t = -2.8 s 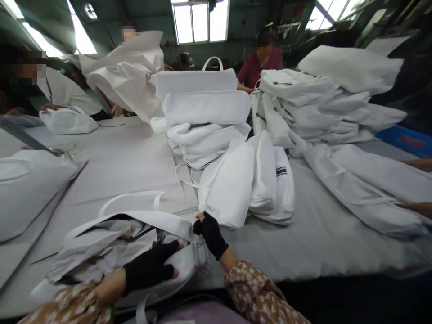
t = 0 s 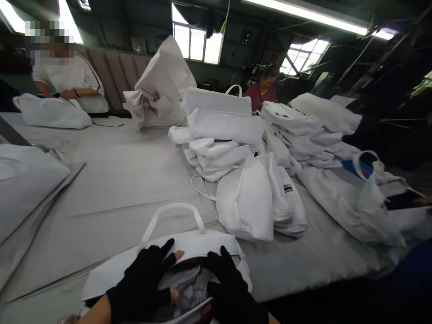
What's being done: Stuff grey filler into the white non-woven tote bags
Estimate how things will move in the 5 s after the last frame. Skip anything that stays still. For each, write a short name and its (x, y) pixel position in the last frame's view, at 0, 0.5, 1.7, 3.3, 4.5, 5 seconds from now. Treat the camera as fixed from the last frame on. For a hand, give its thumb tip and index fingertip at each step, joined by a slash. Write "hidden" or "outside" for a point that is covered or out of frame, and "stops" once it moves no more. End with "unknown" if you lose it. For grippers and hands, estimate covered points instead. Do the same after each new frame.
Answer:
white non-woven tote bag: (169, 274) (166, 270) (168, 270) (158, 276) (134, 298) (129, 288)
left hand: (170, 290)/(178, 251) (165, 293)/(178, 272) (162, 283)/(169, 261) (139, 296)/(128, 262) unknown
right hand: (212, 305)/(209, 290) (208, 262)/(208, 260) (245, 250)/(238, 239) (169, 269)/(172, 250) (125, 300)/(121, 286) (122, 308)/(104, 285)

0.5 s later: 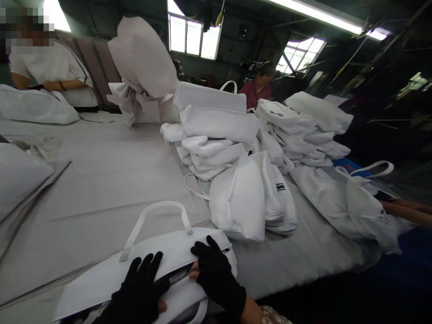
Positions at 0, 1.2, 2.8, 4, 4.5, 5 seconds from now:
white non-woven tote bag: (152, 277) (154, 277) (142, 285) (115, 309) (111, 298) (111, 293)
left hand: (151, 300)/(166, 278) (149, 290)/(157, 266) (121, 307)/(110, 271) unknown
right hand: (196, 268)/(197, 265) (235, 253)/(229, 242) (154, 276)/(158, 256) (105, 312)/(101, 297) (102, 320)/(81, 297) (103, 323)/(84, 294)

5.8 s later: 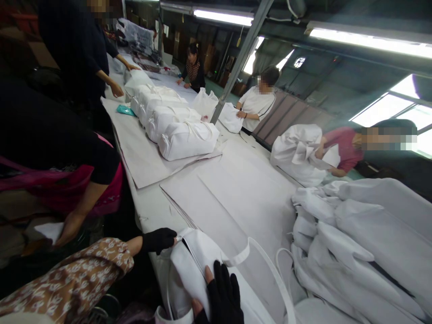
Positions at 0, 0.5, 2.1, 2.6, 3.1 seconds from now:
white non-woven tote bag: (213, 283) (222, 295) outside outside outside
left hand: (176, 238)/(171, 245) (204, 275)/(197, 282) (223, 305)/(218, 293) (217, 284)/(214, 276) (216, 281)/(210, 287)
right hand: (200, 295)/(209, 266) (201, 297)/(212, 268) outside outside unknown

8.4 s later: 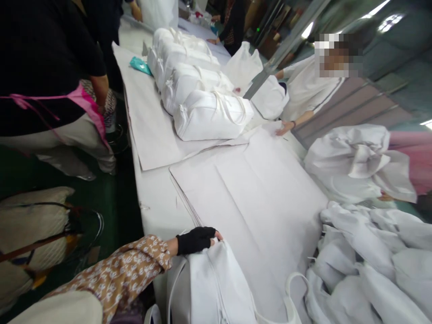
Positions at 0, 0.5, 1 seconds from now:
white non-woven tote bag: (213, 293) outside outside
left hand: (212, 242)/(220, 238) (191, 251)/(196, 246) outside

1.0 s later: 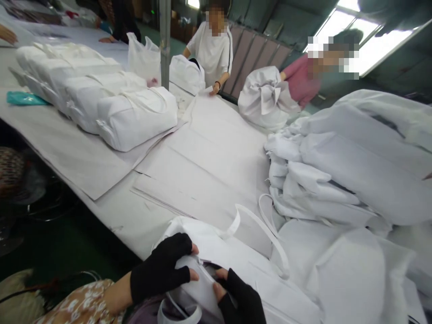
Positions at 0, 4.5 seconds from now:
white non-woven tote bag: (219, 274) (222, 242)
right hand: (217, 283)/(217, 271) (274, 248)/(270, 238)

